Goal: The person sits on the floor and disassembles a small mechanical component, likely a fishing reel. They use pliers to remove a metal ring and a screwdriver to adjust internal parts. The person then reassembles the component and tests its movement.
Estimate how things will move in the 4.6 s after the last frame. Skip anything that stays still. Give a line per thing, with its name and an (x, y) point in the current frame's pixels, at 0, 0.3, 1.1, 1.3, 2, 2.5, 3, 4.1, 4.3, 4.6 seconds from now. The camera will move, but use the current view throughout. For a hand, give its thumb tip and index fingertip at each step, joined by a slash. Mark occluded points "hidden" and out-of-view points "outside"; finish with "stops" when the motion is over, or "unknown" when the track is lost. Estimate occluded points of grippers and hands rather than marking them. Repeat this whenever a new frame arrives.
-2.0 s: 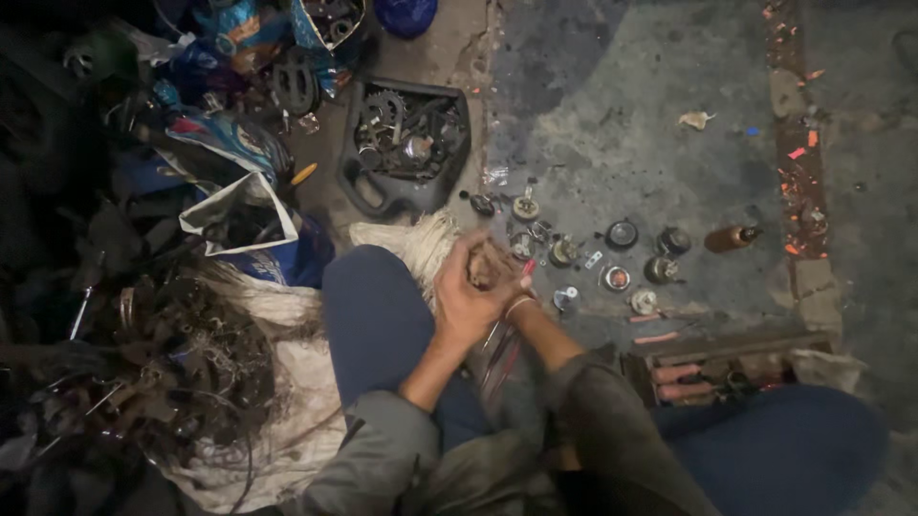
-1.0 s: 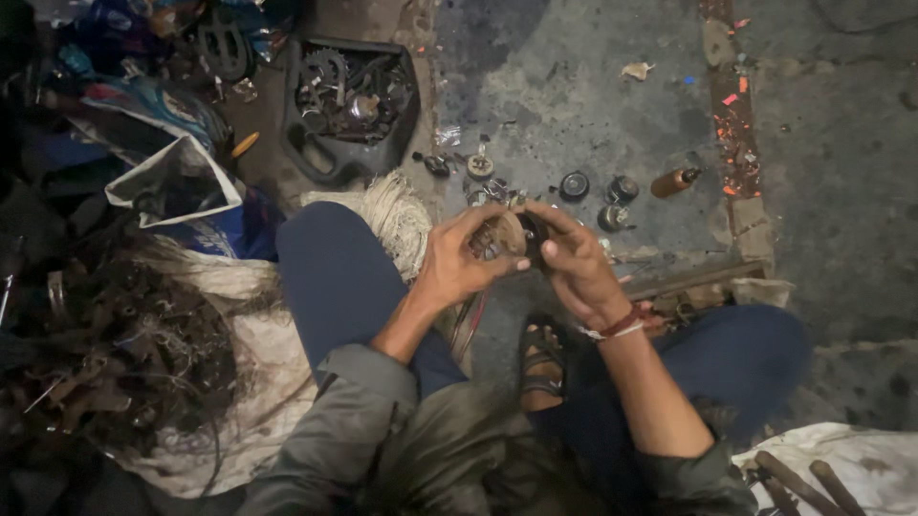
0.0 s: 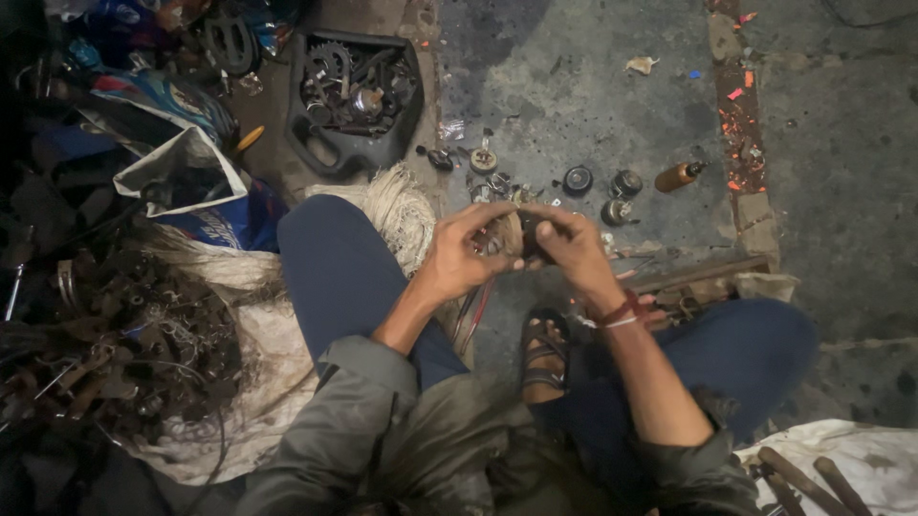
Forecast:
right hand: (536, 229)/(525, 209) (537, 241)/(525, 205) (539, 253)/(526, 204) (536, 252)/(528, 205) (540, 244)/(532, 220) (546, 234)/(543, 216) (537, 249)/(534, 204) (538, 244)/(541, 192) (535, 250)/(541, 192) (528, 256)/(531, 207)

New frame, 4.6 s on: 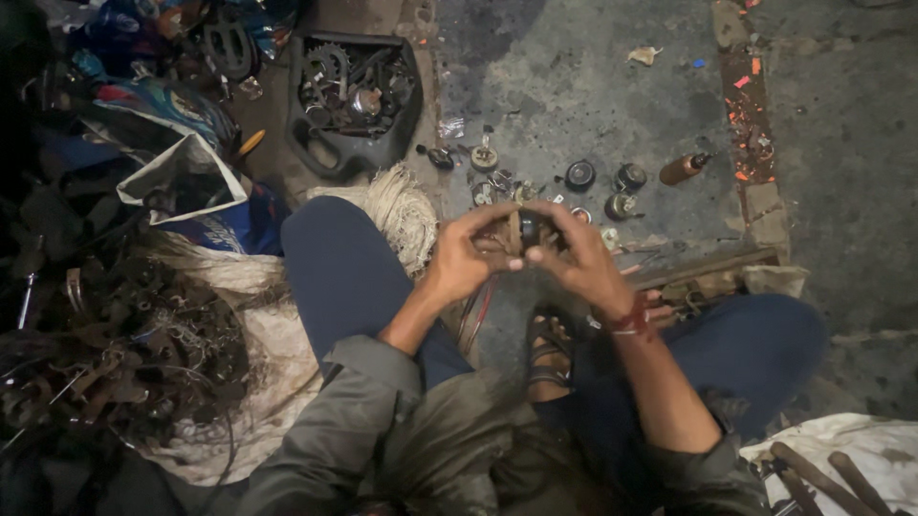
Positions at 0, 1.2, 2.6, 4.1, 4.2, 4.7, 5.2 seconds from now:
black bicycle bell dome: (529, 231) (500, 226) (490, 221) (491, 216) (492, 221) (492, 210) (525, 241)
left hand: (519, 263)/(516, 207) (527, 262)/(496, 180) (503, 259)/(509, 230) (502, 255)/(508, 227) (503, 256)/(511, 228) (506, 240)/(494, 193) (526, 270)/(525, 205)
right hand: (528, 252)/(531, 204) (533, 236)/(530, 243) (529, 228)/(527, 225) (532, 234)/(527, 222) (530, 230)/(527, 221) (605, 190)/(588, 183) (533, 234)/(525, 224)

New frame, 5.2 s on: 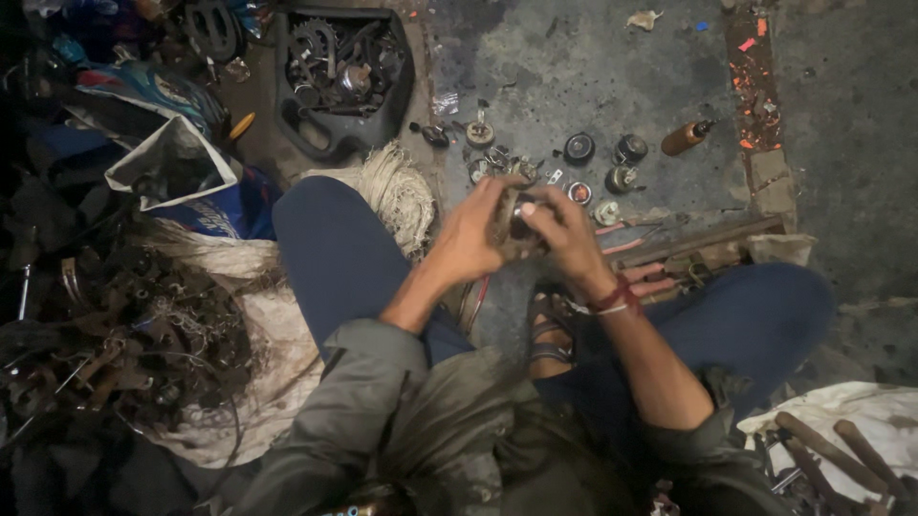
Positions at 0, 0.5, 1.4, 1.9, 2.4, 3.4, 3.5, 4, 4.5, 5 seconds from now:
rusty bicycle bell base: (501, 218) (508, 220) (494, 212) (483, 210) (485, 218) stops
black bicycle bell dome: (522, 216) (537, 219) (530, 206) (513, 199) (498, 198) (528, 209) (525, 209) (520, 210) (522, 214) (530, 221)
left hand: (524, 246)/(520, 179) (527, 245)/(530, 190) (513, 242)/(504, 184) (512, 236)/(503, 180) (505, 238)/(505, 188) (498, 244)/(497, 192) (498, 241)/(498, 189) stops
right hand: (530, 209)/(522, 200) (537, 203)/(518, 198) (532, 233)/(536, 171) (529, 220)/(527, 193) (529, 222)/(531, 199) (505, 234)/(515, 185) (510, 230)/(522, 178) (518, 231)/(522, 184) (520, 229)/(518, 193) (517, 243)/(512, 195)

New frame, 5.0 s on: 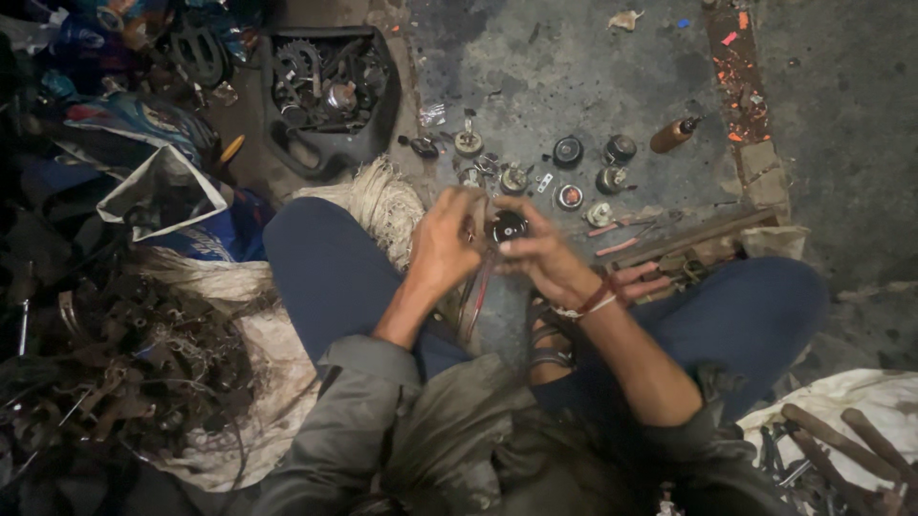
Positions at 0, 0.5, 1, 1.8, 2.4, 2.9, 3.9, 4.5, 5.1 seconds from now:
rusty bicycle bell base: (475, 225) (452, 196) (456, 196) (480, 213) (484, 217) (487, 227) (489, 225) (490, 229) (417, 199)
black bicycle bell dome: (508, 229) (491, 268) (510, 286) stops
left hand: (483, 240)/(481, 191) (479, 219)/(451, 172) (483, 212)/(459, 181) (507, 240)/(486, 192) (512, 245)/(489, 192) (508, 248)/(498, 191) (513, 252)/(499, 199) (508, 255)/(498, 205) (441, 198)/(426, 182)
right hand: (506, 247)/(499, 199) (498, 283)/(491, 253) (506, 253)/(504, 238) (508, 219)/(505, 210) (512, 219)/(509, 208) (503, 225)/(503, 206) (515, 217)/(516, 215) (515, 222)/(516, 219) (637, 164)/(639, 159)

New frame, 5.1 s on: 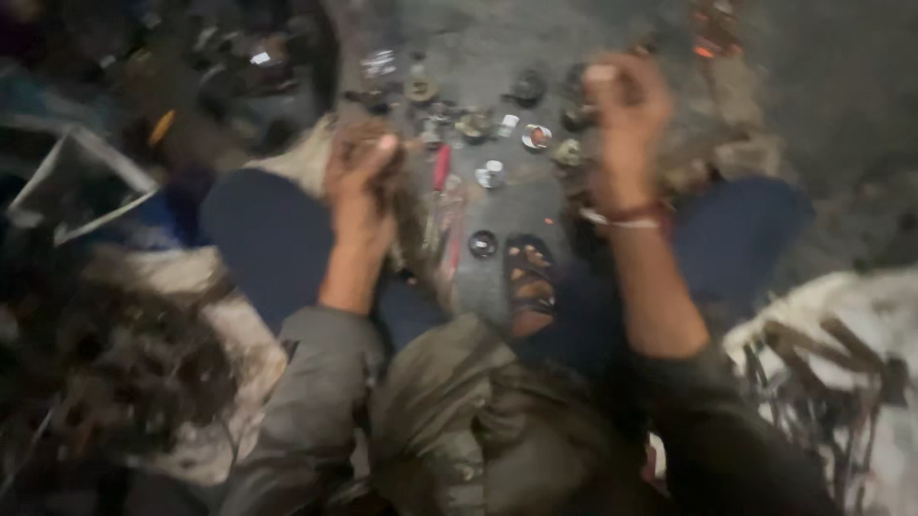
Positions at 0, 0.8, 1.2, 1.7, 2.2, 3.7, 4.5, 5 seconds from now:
rusty bicycle bell base: (364, 148) (435, 131) (429, 139) (410, 128) outside (619, 120) (533, 153) (537, 142)
pink-handled pliers: hidden hidden (603, 156) (598, 146) (665, 99) (707, 191) (597, 207) (604, 160)
left hand: (390, 144)/(373, 129) (448, 148)/(431, 112) (459, 162)/(427, 113) (449, 159)/(418, 87) outside (629, 204)/(679, 59) (576, 152)/(555, 129) (513, 68)/(487, 156)
right hand: (598, 82)/(600, 77) (603, 110)/(608, 112) (606, 114)/(611, 121) (617, 117)/(620, 126) (716, 56)/(705, 61) (732, 278)/(756, 173) (616, 257)/(607, 212) (647, 199)/(636, 133)

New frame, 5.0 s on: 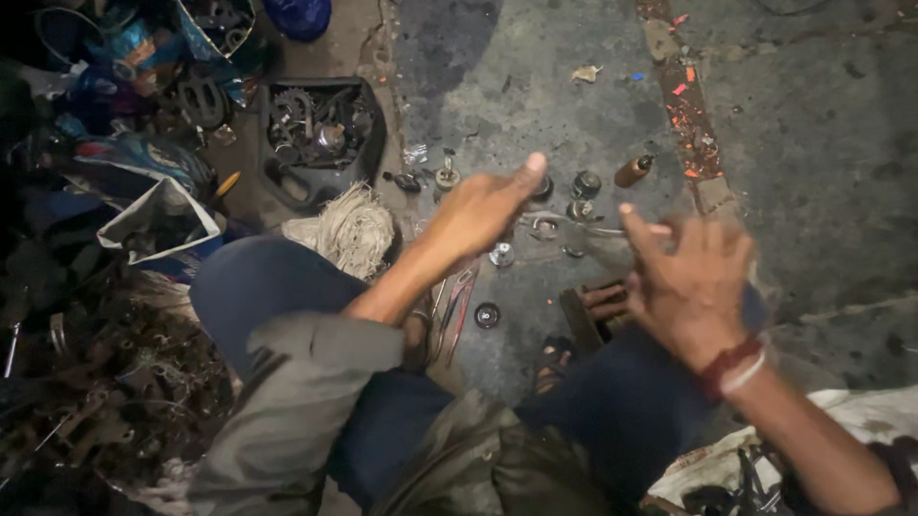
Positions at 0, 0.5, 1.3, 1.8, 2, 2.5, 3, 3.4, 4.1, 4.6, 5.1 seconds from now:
rusty bicycle bell base: (553, 210) (560, 195) (549, 192) (550, 204) (549, 202) (547, 184) (543, 198) (547, 205) (540, 194) (555, 197) (523, 188)
pink-handled pliers: (602, 241) (571, 344) (600, 294) (569, 341) (568, 338) (584, 282) (559, 335) (567, 334) (552, 337) (564, 332) (542, 348)
left hand: (536, 160)/(507, 227) (528, 184)/(594, 197) (574, 177)/(564, 193) (504, 190)/(592, 197) (507, 203)/(592, 205) (573, 177)/(562, 196) (505, 191)/(582, 200) (521, 192)/(586, 208) (501, 167)/(579, 190) (534, 187)/(579, 202) (518, 153)/(562, 181)
right hand: (637, 277)/(628, 220) (609, 421)/(558, 358) (559, 355)/(575, 274) (618, 416)/(539, 372) (624, 420)/(540, 361) (561, 365)/(584, 281) (607, 408)/(551, 309) (602, 415)/(542, 313) (597, 402)/(539, 318) (587, 394)/(545, 300) (582, 407)/(525, 312)

